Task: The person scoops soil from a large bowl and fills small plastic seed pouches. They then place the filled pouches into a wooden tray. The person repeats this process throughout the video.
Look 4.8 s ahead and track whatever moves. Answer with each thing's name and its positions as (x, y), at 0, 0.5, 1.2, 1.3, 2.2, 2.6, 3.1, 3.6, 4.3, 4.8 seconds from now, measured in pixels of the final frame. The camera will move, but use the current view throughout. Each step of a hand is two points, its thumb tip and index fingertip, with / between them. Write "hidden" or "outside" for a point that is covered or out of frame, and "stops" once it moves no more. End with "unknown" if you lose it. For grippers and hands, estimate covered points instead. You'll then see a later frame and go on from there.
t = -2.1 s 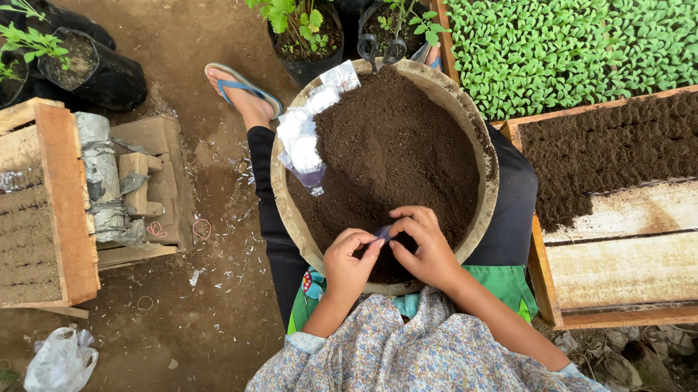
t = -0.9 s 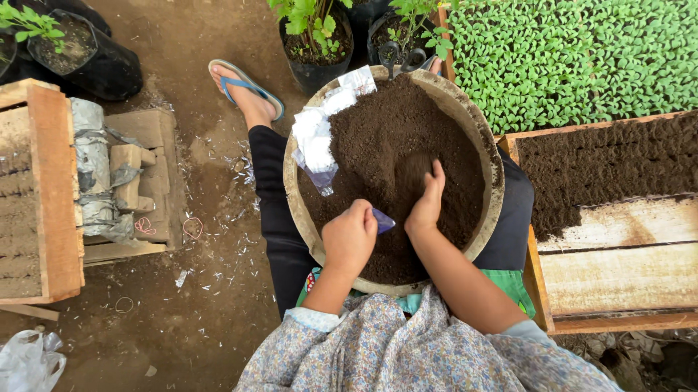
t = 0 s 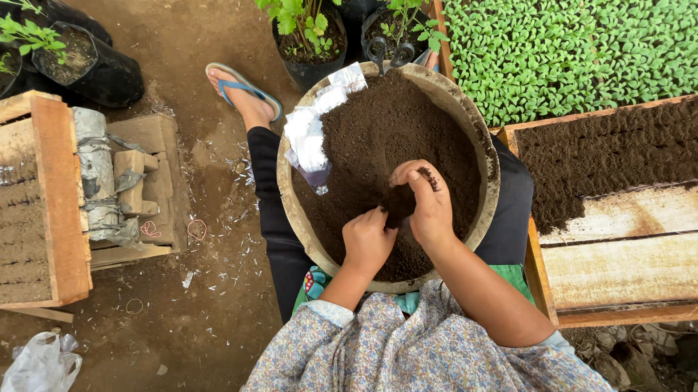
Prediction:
small purple plastic pouch: (393, 221) (395, 218) (391, 217) (399, 219) (593, 203) (578, 200) hidden hidden hidden hidden
left hand: (385, 217)/(386, 223) (385, 214)/(389, 209) (381, 218)/(386, 214) (389, 221)/(395, 214) (364, 229)/(365, 214) (365, 230)/(368, 215) (333, 242)/(335, 236) (346, 240)/(348, 226) (392, 226)/(390, 227) (394, 234)/(390, 233)
right hand: (412, 170)/(401, 184) (388, 171)/(394, 159) (403, 230)/(402, 196) (400, 237)/(399, 199) (592, 207)/(598, 204) (581, 200)/(591, 197) (342, 214)/(330, 193) (381, 239)/(376, 229) (414, 224)/(414, 213) (404, 231)/(397, 225)

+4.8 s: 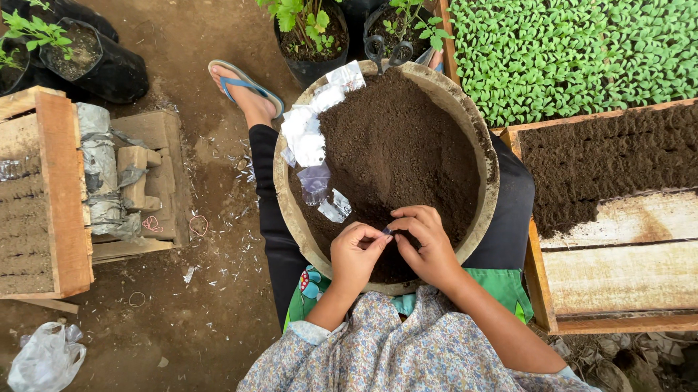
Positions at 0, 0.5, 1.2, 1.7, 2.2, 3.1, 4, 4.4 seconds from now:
small purple plastic pouch: (389, 232) (384, 235) (357, 209) (349, 219) (384, 195) (385, 186) (376, 190) (412, 201)
left hand: (388, 236)/(383, 235) (381, 235)/(380, 232) (350, 210)/(348, 201) (335, 222)/(332, 221) (371, 189)/(370, 189) (374, 184)/(376, 178) (368, 195)/(371, 185) (375, 192)/(378, 178)
right hand: (397, 233)/(389, 228) (388, 249)/(382, 241) (371, 238)/(360, 214) (372, 140)/(371, 119) (430, 157)/(409, 156) (399, 141)/(396, 132) (383, 205)/(381, 170) (404, 212)/(403, 186)

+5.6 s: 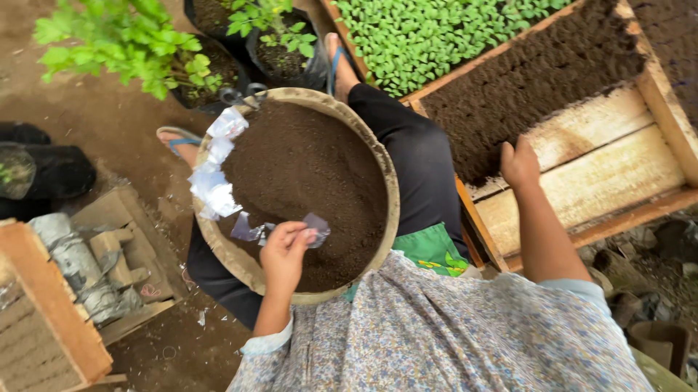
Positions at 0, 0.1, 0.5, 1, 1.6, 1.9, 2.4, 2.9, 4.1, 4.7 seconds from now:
small purple plastic pouch: (315, 229) (322, 229) (312, 240) (306, 252) (307, 255) (314, 254) (290, 226) (272, 224) stops
left hand: (308, 231)/(305, 225) (314, 230)/(312, 223) (308, 238)/(311, 232) (314, 249)/(313, 249) (312, 249)/(313, 247) (312, 250)/(309, 243) (288, 224)/(285, 221) (272, 219)/(270, 218) (277, 217)/(279, 209) (278, 217)/(276, 207)
right hand: (503, 142)/(513, 142) (496, 144)/(518, 125) (323, 233)/(323, 231) (315, 243)/(306, 229) (319, 255)/(311, 251) (328, 270)/(321, 259) (324, 256)/(304, 220) (321, 163)/(322, 149) (308, 189)/(306, 178) (264, 199)/(269, 195)

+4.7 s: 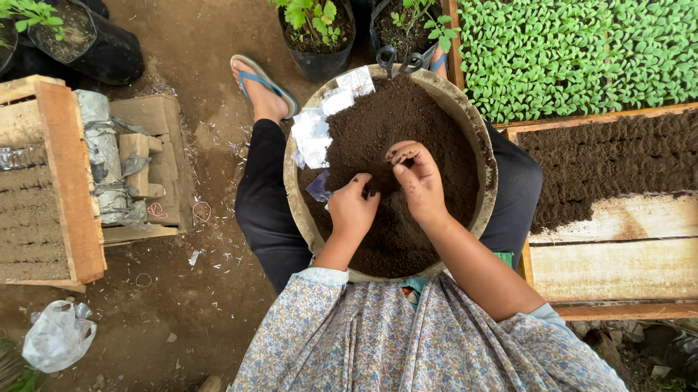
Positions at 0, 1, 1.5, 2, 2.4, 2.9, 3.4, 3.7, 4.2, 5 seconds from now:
small purple plastic pouch: (372, 189) (567, 219) (597, 206) hidden hidden hidden hidden hidden hidden hidden
shiny translucent purple plastic pouch: hidden (330, 213) (338, 212) (338, 213) (357, 214) (376, 230) (383, 237) (381, 236) (379, 238) (381, 215)
left hand: (371, 186)/(372, 177) (331, 217)/(317, 208) (333, 210)/(329, 210) (331, 209)/(330, 206) (357, 228)/(352, 217) (369, 223)/(374, 214) (377, 226)/(377, 226) (372, 222)/(381, 229) (375, 225)/(383, 237) (384, 214)/(376, 198)
right hand: (395, 164)/(397, 162) (554, 220)/(574, 206) (599, 209)/(600, 203) (598, 200)/(614, 188) (405, 217)/(405, 186) (382, 223)/(381, 223) (390, 227)/(387, 217) (387, 226)/(392, 236) (381, 236)/(386, 230) (389, 231)/(391, 221)

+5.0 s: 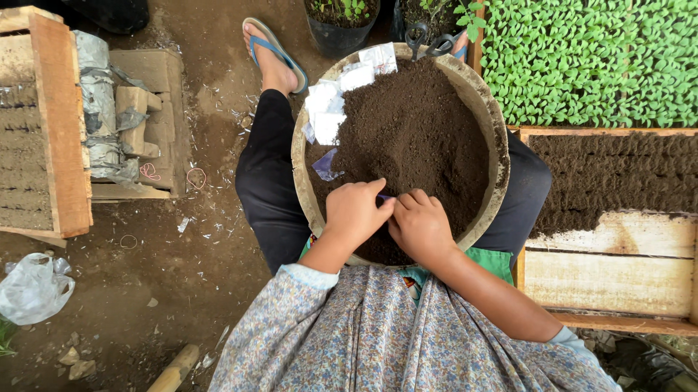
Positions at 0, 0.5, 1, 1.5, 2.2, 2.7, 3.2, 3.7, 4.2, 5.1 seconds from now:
shiny translucent purple plastic pouch: (386, 199) (371, 178) (394, 185) (405, 186) (403, 182) (393, 181) (404, 194) (571, 216) (599, 212) hidden
small purple plastic pouch: (326, 164) (326, 164) (326, 164) (326, 164) (326, 164) (326, 164) (326, 164) (332, 162) (358, 192) (383, 216)
left hand: (390, 199)/(383, 182) (358, 172)/(354, 177) (382, 173)/(382, 166) (394, 185)/(391, 185) (394, 180)/(398, 174) (390, 181)/(391, 171) (397, 194)/(403, 185) (332, 177)/(326, 163) (353, 196)/(350, 187) (381, 219)/(370, 221)
right hand: (392, 217)/(395, 207) (444, 104)/(448, 80) (435, 149)/(420, 148) (432, 132)/(413, 129) (404, 163)/(409, 150) (430, 156)/(421, 153) (400, 201)/(399, 175) (555, 215)/(574, 203) (600, 212)/(602, 214) (397, 214)/(397, 212)

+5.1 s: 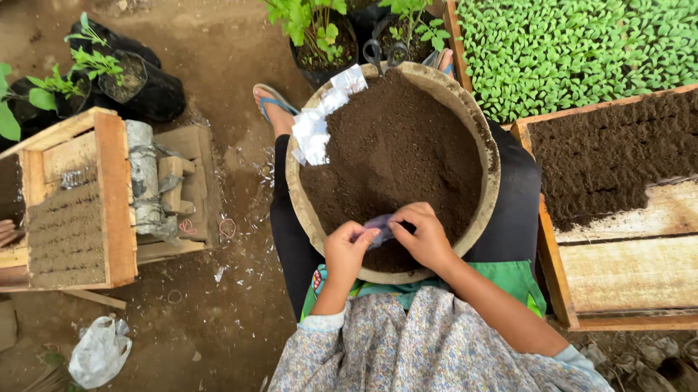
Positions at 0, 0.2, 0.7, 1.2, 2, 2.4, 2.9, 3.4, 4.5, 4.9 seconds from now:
small purple plastic pouch: (378, 228) (388, 220) (386, 229) (382, 233) (388, 236) (384, 235) (387, 235) (371, 207) (382, 201) (386, 199)
dark translucent plastic pouch: (374, 238) (365, 235) (355, 223) (355, 223) (355, 223) (355, 223) (355, 223) hidden hidden hidden
left hand: (378, 231)/(369, 235) (378, 239)/(364, 225) (381, 228)/(383, 227) (373, 224)/(380, 228) (388, 236)/(385, 231) (383, 236)/(382, 234) (383, 237)/(382, 231) (361, 201)/(359, 199) (380, 203)/(381, 205) (379, 198)/(382, 192)
right hand: (391, 223)/(391, 221) (401, 219)/(400, 218) (393, 228)/(392, 229) (393, 228)/(392, 230) (393, 236)/(387, 231) (392, 239)/(386, 234) (386, 262)/(382, 249) (397, 235)/(405, 201) (398, 145)/(385, 155) (404, 148)/(410, 133)

